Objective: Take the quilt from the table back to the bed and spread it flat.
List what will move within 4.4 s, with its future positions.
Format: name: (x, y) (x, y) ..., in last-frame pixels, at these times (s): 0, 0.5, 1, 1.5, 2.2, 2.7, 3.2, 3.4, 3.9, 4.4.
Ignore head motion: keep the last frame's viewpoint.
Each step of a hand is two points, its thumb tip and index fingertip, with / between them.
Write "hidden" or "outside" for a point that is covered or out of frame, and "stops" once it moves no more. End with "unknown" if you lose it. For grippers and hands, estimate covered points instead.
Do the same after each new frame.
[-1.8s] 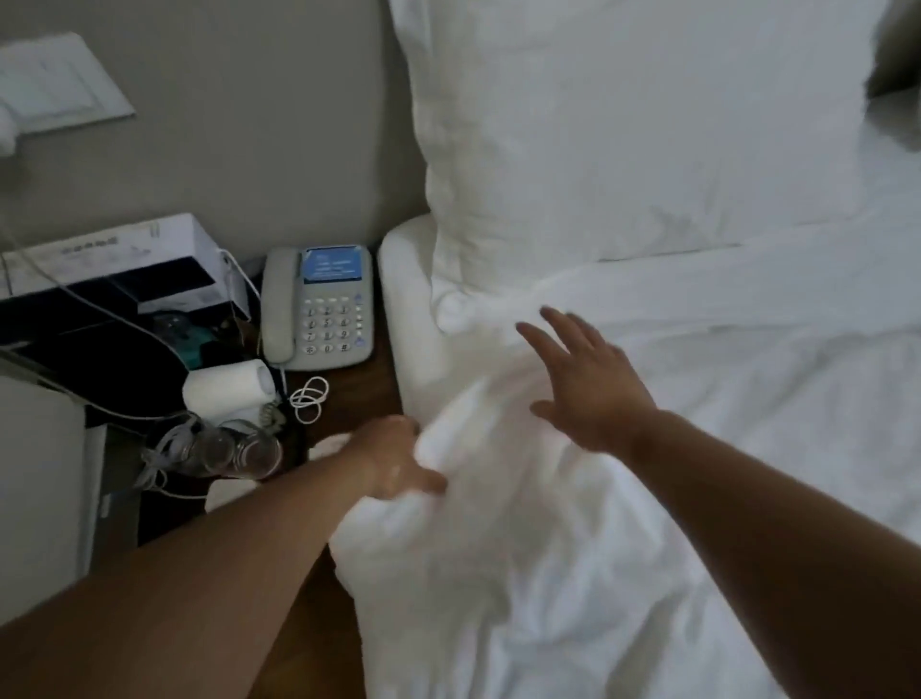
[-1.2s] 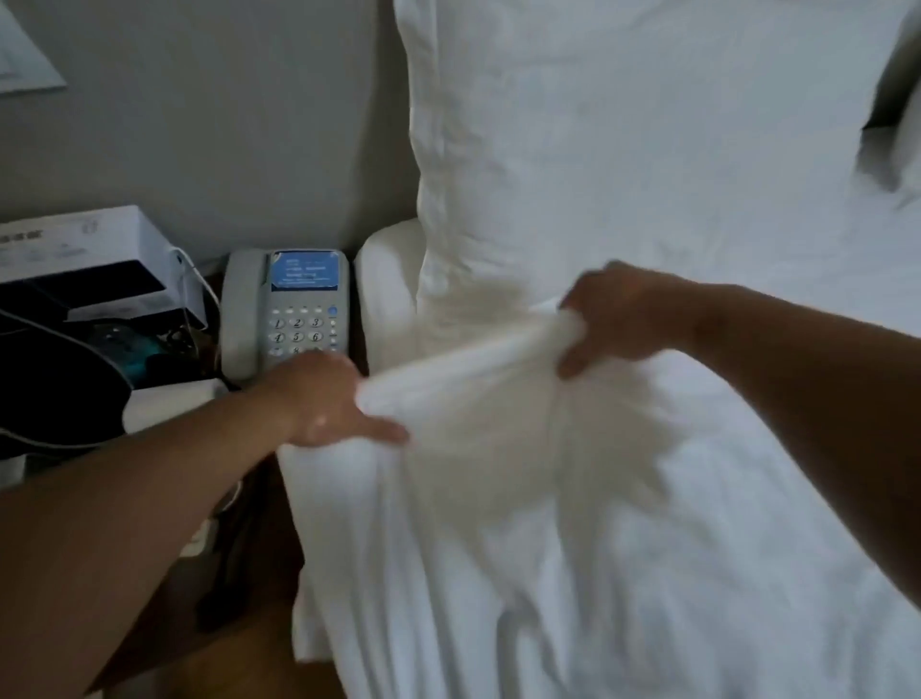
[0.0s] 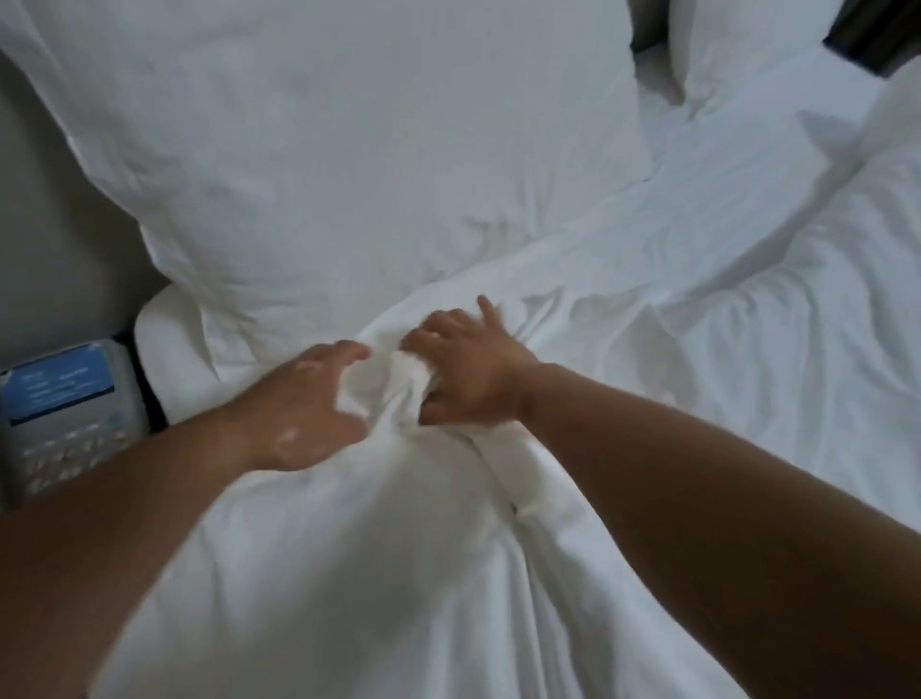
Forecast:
white quilt: (504, 519) (598, 469) (581, 395) (733, 329) (781, 283) (738, 296) (680, 322) (695, 305) (600, 376) (493, 441)
left hand: (370, 429)/(360, 348) (519, 373)/(457, 344) (485, 343)/(444, 349) (603, 281)/(580, 257) (607, 276)/(580, 252) (603, 275)/(576, 253) (600, 271)/(574, 257) (603, 263)/(579, 259) (489, 352)/(434, 342) (303, 409)/(284, 388)
right hand: (415, 414)/(404, 348) (611, 351)/(625, 333) (629, 297)/(635, 268) (754, 239)/(733, 223) (795, 142)/(831, 136) (696, 223)/(690, 198) (656, 222)/(688, 167) (647, 311)/(672, 284) (643, 296)/(677, 269) (500, 348)/(526, 308)

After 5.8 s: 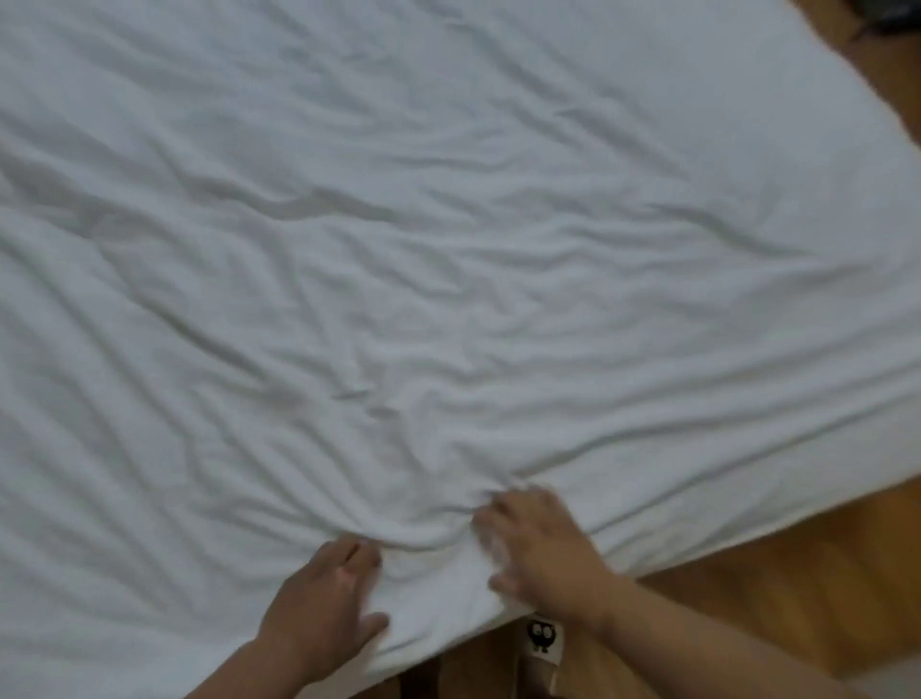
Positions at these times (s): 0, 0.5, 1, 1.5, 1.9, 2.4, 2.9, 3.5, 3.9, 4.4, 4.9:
white quilt: (432, 288) (643, 238) (755, 185) (758, 151) (790, 82) (808, 62) (391, 92) (391, 92) (391, 92) (391, 92) outside
left hand: (389, 626)/(381, 560) (628, 515)/(621, 506) outside/(874, 319) outside/(905, 320) outside/(897, 170) outside/(881, 166) outside outside outside outside outside
right hand: (498, 591)/(484, 528) (716, 482)/(720, 487) outside outside (875, 137)/(852, 160) (917, 178)/(897, 180) outside outside outside outside outside

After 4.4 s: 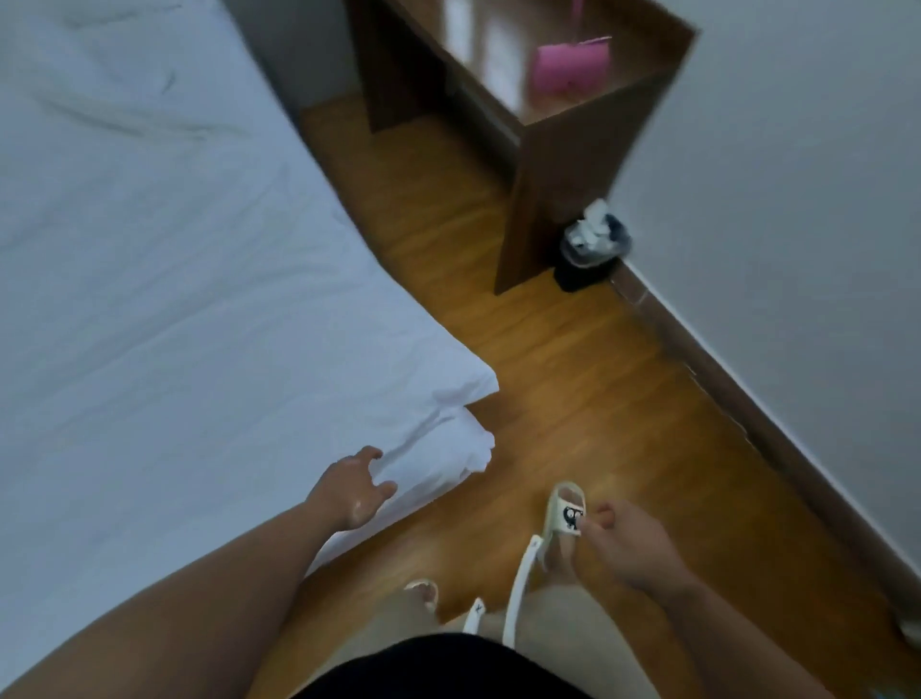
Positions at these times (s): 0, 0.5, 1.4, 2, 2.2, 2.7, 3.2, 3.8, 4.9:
white quilt: (180, 317) (251, 348) (288, 427) (49, 466) (49, 466) (49, 466) (49, 466) (49, 466) outside
left hand: (395, 478)/(378, 455) (406, 432)/(387, 394) (473, 553)/(473, 528) (471, 436)/(457, 455) (462, 343)/(453, 362) (320, 191)/(316, 206) (257, 65)/(257, 77) (192, 59)/(192, 79) outside/(66, 2)
right hand: (581, 523)/(589, 523) (425, 352)/(441, 333) (511, 486)/(511, 462) (591, 291)/(589, 286) (548, 221)/(546, 222) (415, 66)/(421, 76) outside/(323, 8) outside outside

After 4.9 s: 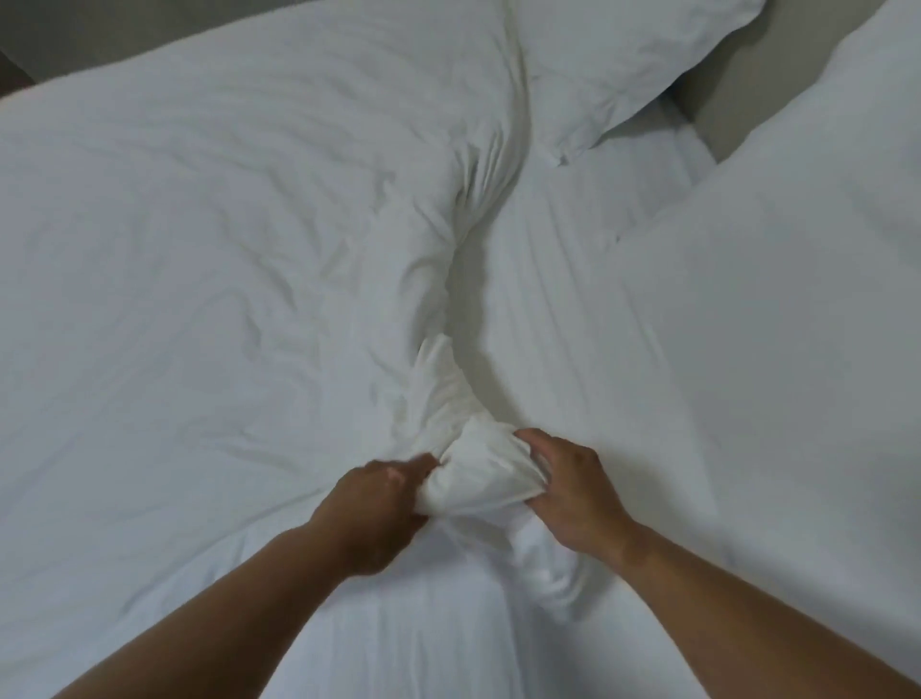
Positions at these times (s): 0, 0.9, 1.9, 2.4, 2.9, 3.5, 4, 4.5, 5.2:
white quilt: (230, 303) (389, 314) (535, 397) (458, 425) (365, 466) (366, 513) (384, 534) (456, 535) (314, 559)
left hand: (435, 506)/(444, 466) (567, 488)/(580, 463) (642, 564)/(658, 514) outside/(518, 601) outside/(367, 648) outside outside outside outside
right hand: (518, 495)/(506, 443) (595, 561)/(651, 551) (710, 682)/outside outside outside/(531, 684) outside outside outside outside

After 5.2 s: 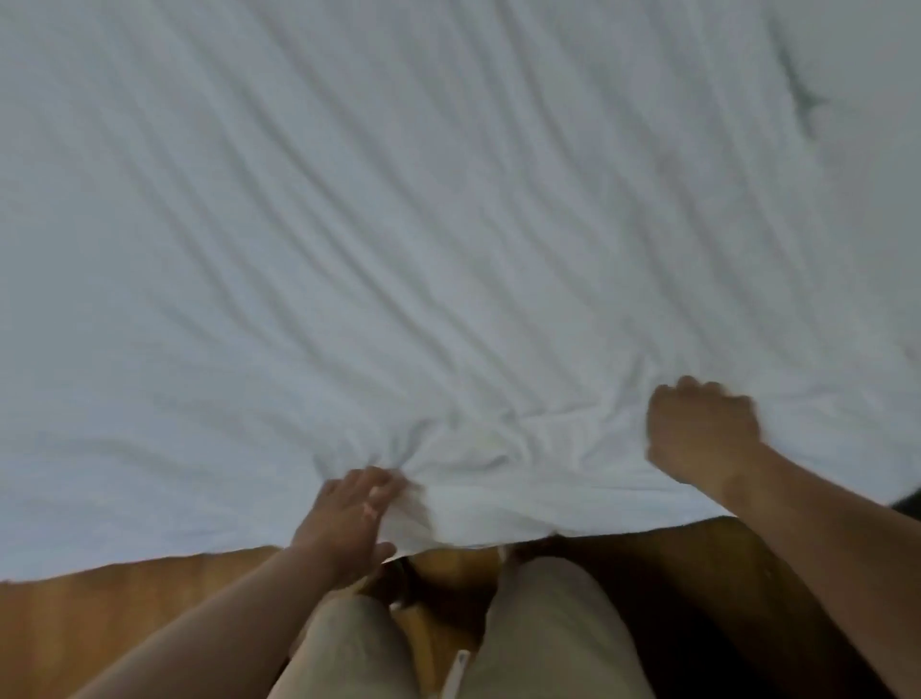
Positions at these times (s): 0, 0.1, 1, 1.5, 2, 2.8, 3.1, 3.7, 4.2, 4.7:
white quilt: (403, 274) (350, 276) (240, 313) (155, 306) (89, 324) outside outside outside outside outside
left hand: (402, 540)/(408, 469) (318, 557)/(320, 472) (172, 515)/(199, 509) (58, 599)/(92, 523) outside/(21, 492) outside outside outside outside outside
right hand: (666, 438)/(666, 410) (513, 446)/(514, 412) (253, 518)/(256, 508) (149, 552)/(168, 499) (81, 527)/(80, 508) (10, 590)/(26, 556) outside outside outside outside

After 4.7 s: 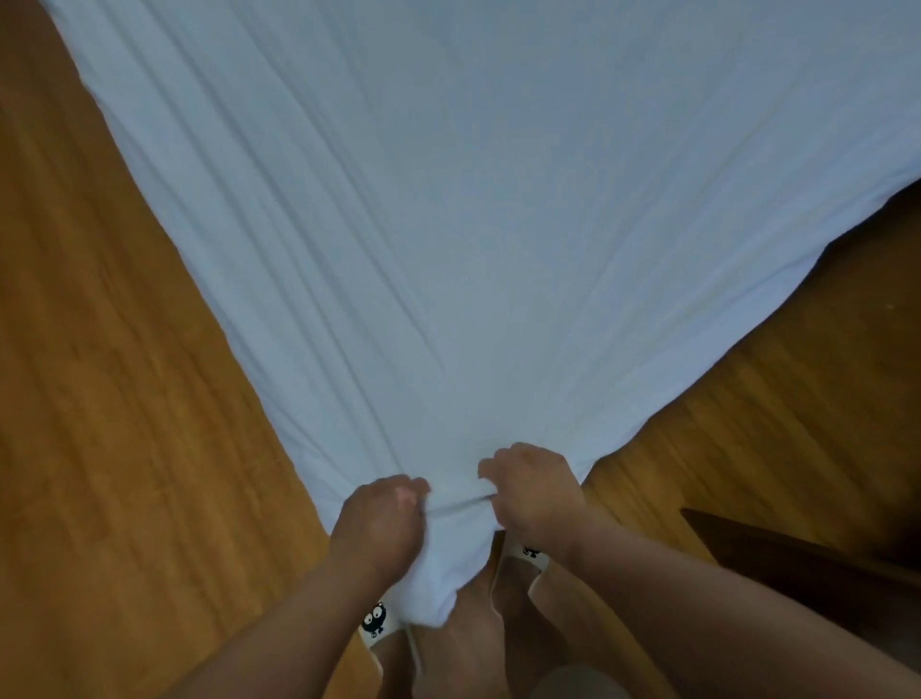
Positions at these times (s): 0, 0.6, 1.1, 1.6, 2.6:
white quilt: (468, 216) (487, 249) (423, 255) (383, 255) (443, 151)
left hand: (395, 518)/(415, 515) (407, 406)/(395, 349) (325, 471)/(274, 450) (278, 449)/(301, 468) (379, 260)/(373, 210)
right hand: (507, 503)/(492, 497) (567, 372)/(548, 400) (514, 411)/(568, 378) (322, 439)/(343, 372) (453, 291)/(483, 244)

